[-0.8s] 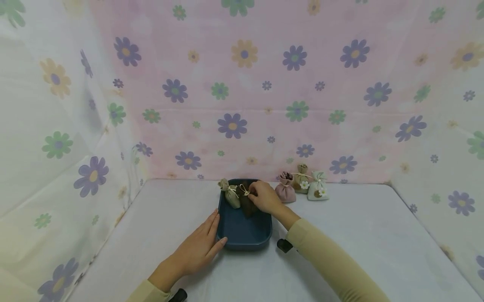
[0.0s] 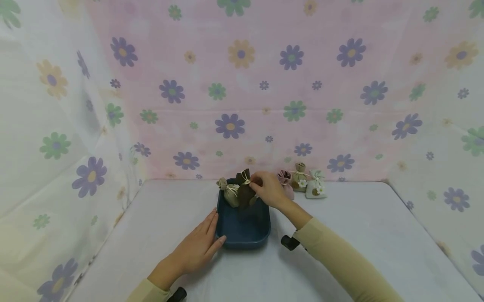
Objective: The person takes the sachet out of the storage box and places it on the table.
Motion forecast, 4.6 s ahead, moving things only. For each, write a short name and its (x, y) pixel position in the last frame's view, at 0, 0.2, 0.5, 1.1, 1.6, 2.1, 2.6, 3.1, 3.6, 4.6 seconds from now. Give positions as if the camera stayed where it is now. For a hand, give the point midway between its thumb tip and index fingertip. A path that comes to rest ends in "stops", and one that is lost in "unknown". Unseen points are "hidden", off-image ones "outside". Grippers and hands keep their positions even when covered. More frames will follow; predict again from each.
dark brown sachet: (245, 190) (249, 188) (263, 187) (288, 192) (302, 191) (301, 195) stops
right hand: (244, 183) (249, 181) (263, 180) (287, 184) (304, 185) (304, 189) (306, 192) (303, 192) (277, 190) (238, 189)

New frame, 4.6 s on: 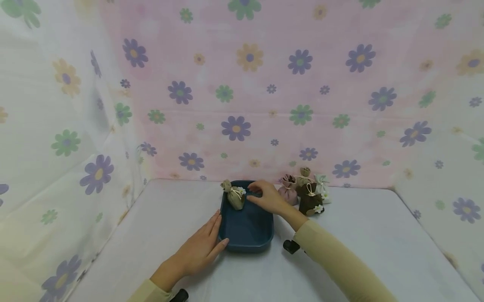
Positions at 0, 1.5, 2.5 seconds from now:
right hand: (242, 193) (231, 195) (241, 191)

